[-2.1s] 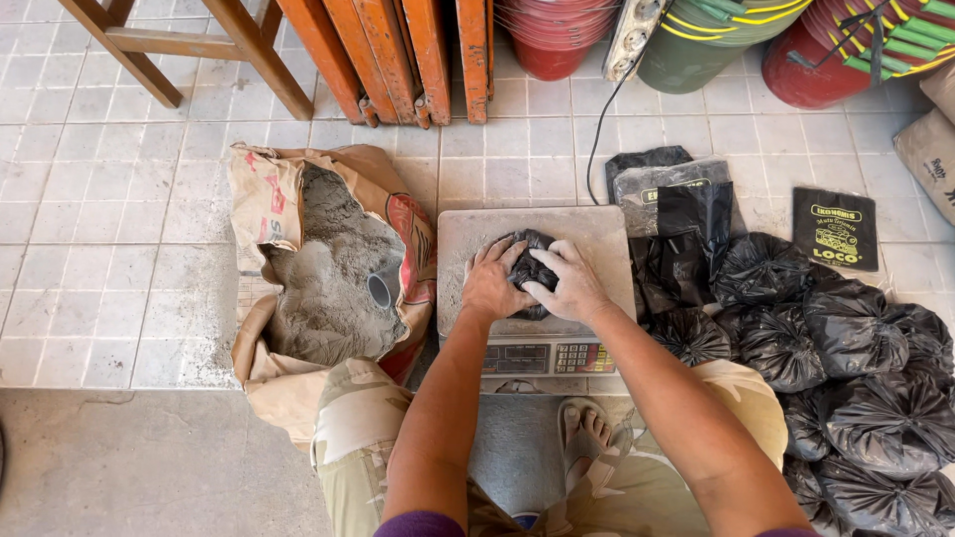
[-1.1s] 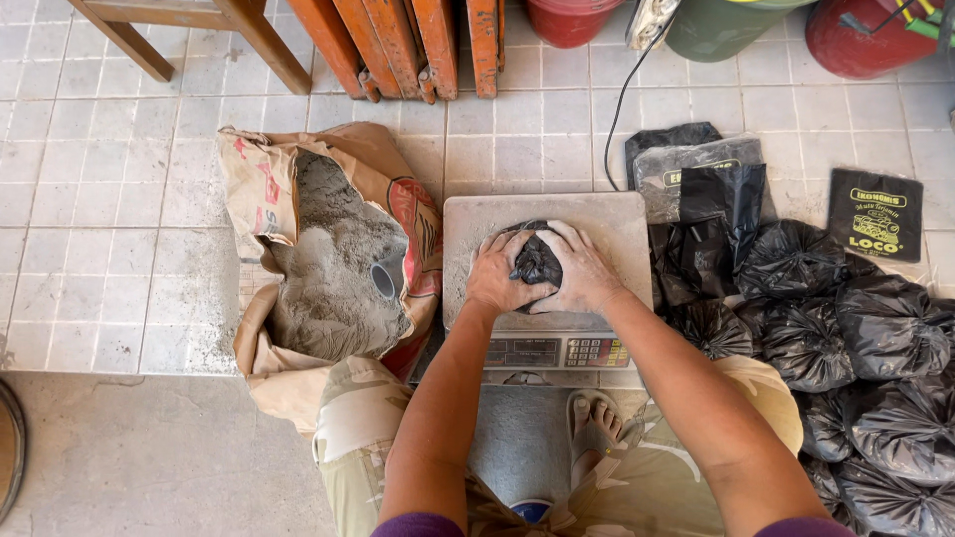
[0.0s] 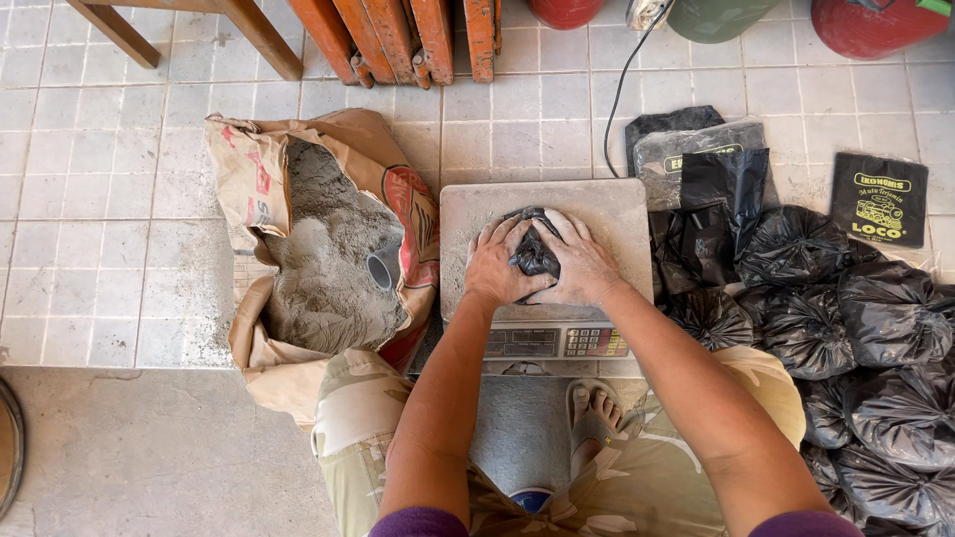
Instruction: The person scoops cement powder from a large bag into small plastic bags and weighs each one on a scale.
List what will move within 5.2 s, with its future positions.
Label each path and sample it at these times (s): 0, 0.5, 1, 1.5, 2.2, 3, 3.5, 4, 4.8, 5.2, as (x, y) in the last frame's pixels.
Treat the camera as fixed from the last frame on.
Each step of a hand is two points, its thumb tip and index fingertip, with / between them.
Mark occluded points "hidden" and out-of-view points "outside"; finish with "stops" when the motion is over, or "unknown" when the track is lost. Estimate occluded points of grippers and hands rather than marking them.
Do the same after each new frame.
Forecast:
filled black plastic bag: (533, 251) (532, 252) (530, 255) (530, 257) (529, 261) (534, 256) (525, 258) (517, 265) (528, 251) (529, 263)
left hand: (551, 286)/(531, 225) (552, 285)/(529, 225) (556, 287)/(529, 219) (557, 282)/(530, 226) (525, 258)/(530, 229) (529, 244)/(532, 229) (530, 240)/(543, 229) (535, 229)/(540, 230) (507, 191)/(503, 195) (505, 218)/(500, 212)
right hand: (538, 301)/(535, 225) (538, 297)/(532, 221) (537, 305)/(534, 220) (531, 314)/(535, 225) (530, 272)/(531, 226) (548, 232)/(544, 227) (542, 241)/(537, 232) (546, 250)/(535, 250) (540, 264)/(554, 257) (522, 275)/(531, 230)

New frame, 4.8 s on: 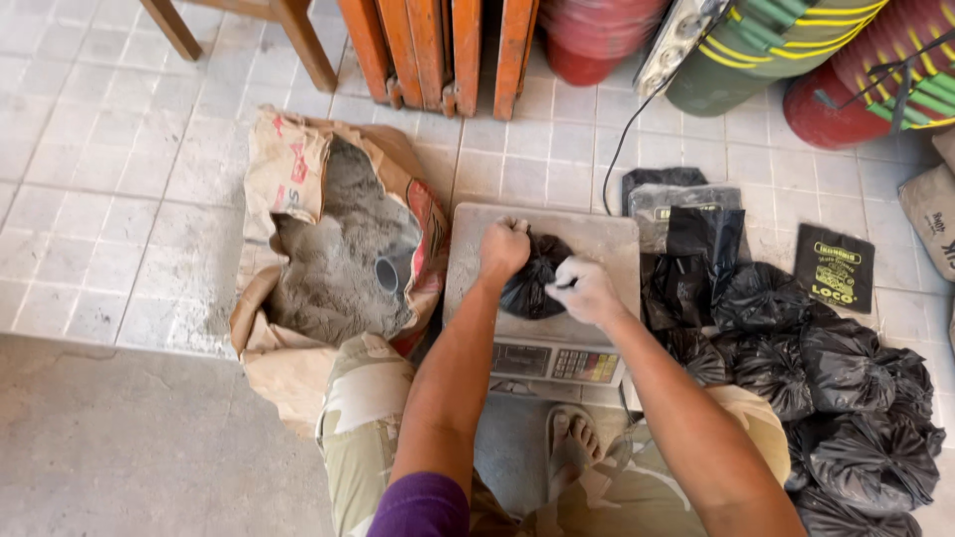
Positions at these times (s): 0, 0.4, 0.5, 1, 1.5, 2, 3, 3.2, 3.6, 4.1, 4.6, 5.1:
filled black plastic bag: (534, 277) (532, 286) (526, 282) (555, 301) (690, 353) (782, 435) (696, 469) (694, 463) (657, 452) stops
left hand: (521, 221)/(515, 225) (523, 241)/(517, 236) (536, 261)/(527, 244) (565, 250)/(567, 252) (764, 318)/(729, 312) (899, 426)/(848, 403) (792, 459)/(774, 442) (799, 454)/(773, 431) (764, 429)/(751, 418) (719, 446)/(753, 427) (813, 365)/(795, 359) (715, 279)/(708, 282)
right hand: (545, 290)/(560, 284) (531, 296)/(542, 257) (529, 282)/(537, 270) (587, 275)/(586, 265) (760, 345)/(758, 341) (891, 457)/(879, 461) (763, 506)/(765, 499) (724, 522)/(741, 497) (736, 454)/(743, 477) (780, 452)/(782, 459) (779, 372)/(781, 373) (705, 305)/(713, 293)

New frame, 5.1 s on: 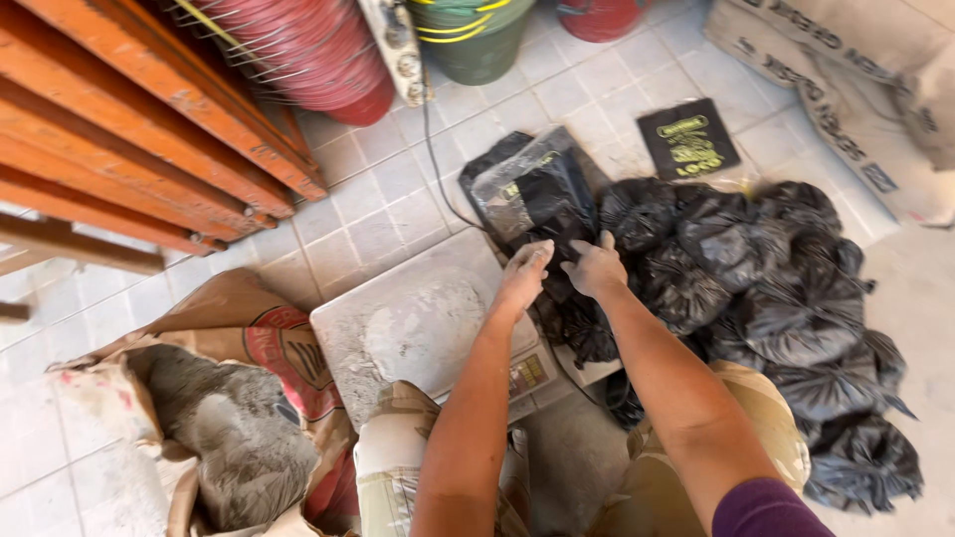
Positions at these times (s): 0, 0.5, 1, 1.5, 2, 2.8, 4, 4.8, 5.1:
empty black plastic bag: (564, 276) (552, 248) (549, 245) (605, 238) (599, 231) (594, 249) (600, 264) (613, 256) (593, 250)
left hand: (549, 247)/(552, 246) (509, 251)/(513, 252) (532, 259)/(526, 253) (624, 295)/(583, 233) (579, 245)/(580, 239) (580, 240)/(565, 241) (582, 268)/(546, 249) (570, 258)/(567, 263) (528, 210)/(550, 209)
right hand: (568, 263)/(574, 244) (541, 280)/(566, 269) (553, 255)/(563, 235) (590, 223)/(606, 206) (582, 231)/(591, 212) (599, 239)/(609, 239) (615, 226)/(624, 216) (629, 227)/(635, 215) (592, 227)/(600, 225)

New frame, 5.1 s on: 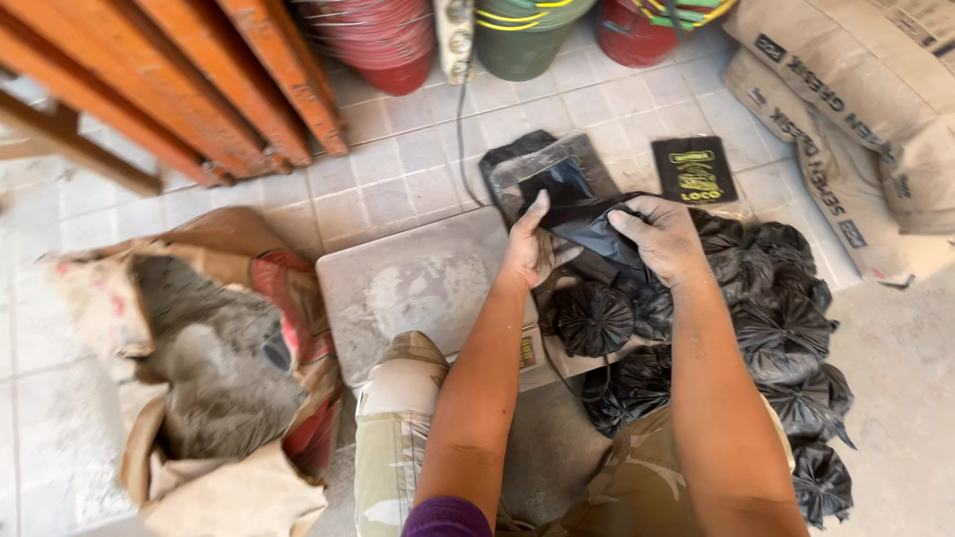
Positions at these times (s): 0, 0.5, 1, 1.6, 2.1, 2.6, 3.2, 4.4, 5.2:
empty black plastic bag: (600, 239) (453, 205) (238, 312) (101, 392) (87, 374) (109, 380) (137, 342) (152, 347) (170, 347)
left hand: (544, 193)/(558, 201) (424, 191)/(416, 187) (173, 305)/(181, 326) (128, 388)/(120, 401) (111, 383)/(96, 379) (120, 376)/(104, 378) (168, 373)/(136, 386) (145, 350)/(147, 356) (140, 357)/(145, 353)
right hand: (604, 216)/(611, 215) (482, 184)/(498, 185) (268, 253)/(274, 230) (149, 360)/(161, 360) (106, 328)/(157, 330) (136, 344)/(153, 347) (168, 297)/(170, 305) (175, 325)/(165, 317) (172, 343)/(180, 327)

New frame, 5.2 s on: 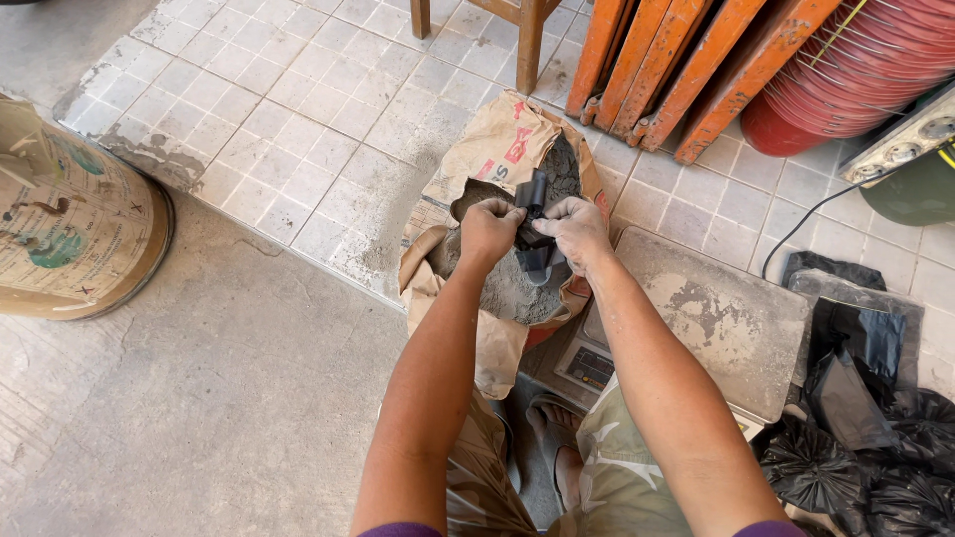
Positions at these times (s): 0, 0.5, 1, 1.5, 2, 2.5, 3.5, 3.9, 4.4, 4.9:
empty black plastic bag: (533, 221) (532, 216) (531, 215) (531, 205) (525, 218) (531, 219) (531, 224) (529, 216) (519, 268) (504, 246)
left hand: (517, 213)/(518, 212) (520, 210)/(520, 207) (524, 205)/(520, 209) (523, 200)/(519, 204) (519, 209)/(516, 209) (533, 218)/(524, 207) (528, 220)/(515, 213) (458, 223)/(451, 216) (505, 224)/(506, 216) (479, 206)/(475, 193)
right hand: (535, 219)/(545, 212) (531, 222)/(541, 210) (525, 230)/(537, 224) (538, 213)/(539, 210) (521, 245)/(527, 242) (533, 204)/(537, 211) (538, 229)/(551, 205) (588, 198)/(591, 186) (535, 220)/(542, 207) (531, 236)/(535, 240)

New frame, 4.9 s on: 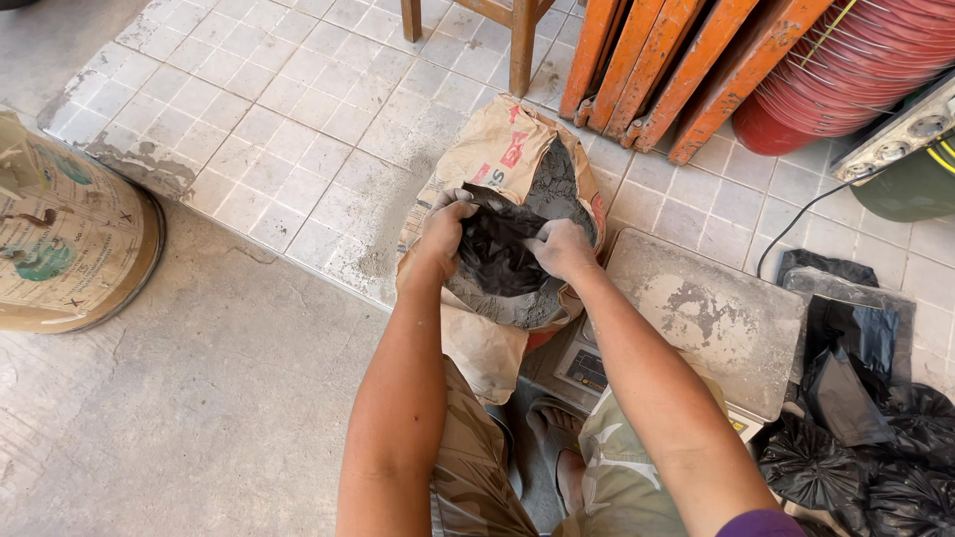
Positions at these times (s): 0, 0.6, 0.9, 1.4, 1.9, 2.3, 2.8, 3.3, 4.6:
empty black plastic bag: (501, 251) (489, 261) (488, 256) (476, 246) (479, 227) (477, 264) (456, 232) (466, 222) (478, 237)
gray pipe scoop: hidden hidden hidden (536, 273) (525, 295) (520, 265) (514, 230) (510, 284) (500, 304)
left hand: (476, 211)/(472, 198) (444, 269)/(452, 254) (454, 270)/(457, 250) (434, 238)/(439, 229) (446, 223)/(439, 207) (444, 255)/(451, 243) (422, 226)/(417, 208) (450, 229)/(428, 198) (447, 246)/(463, 224)
right hand: (528, 240)/(532, 244) (536, 259)/(508, 241) (532, 269)/(508, 233) (537, 273)/(552, 257) (522, 297)/(531, 281) (532, 230)/(547, 188) (515, 254)/(515, 225) (492, 269)/(507, 259) (512, 301)/(510, 286)

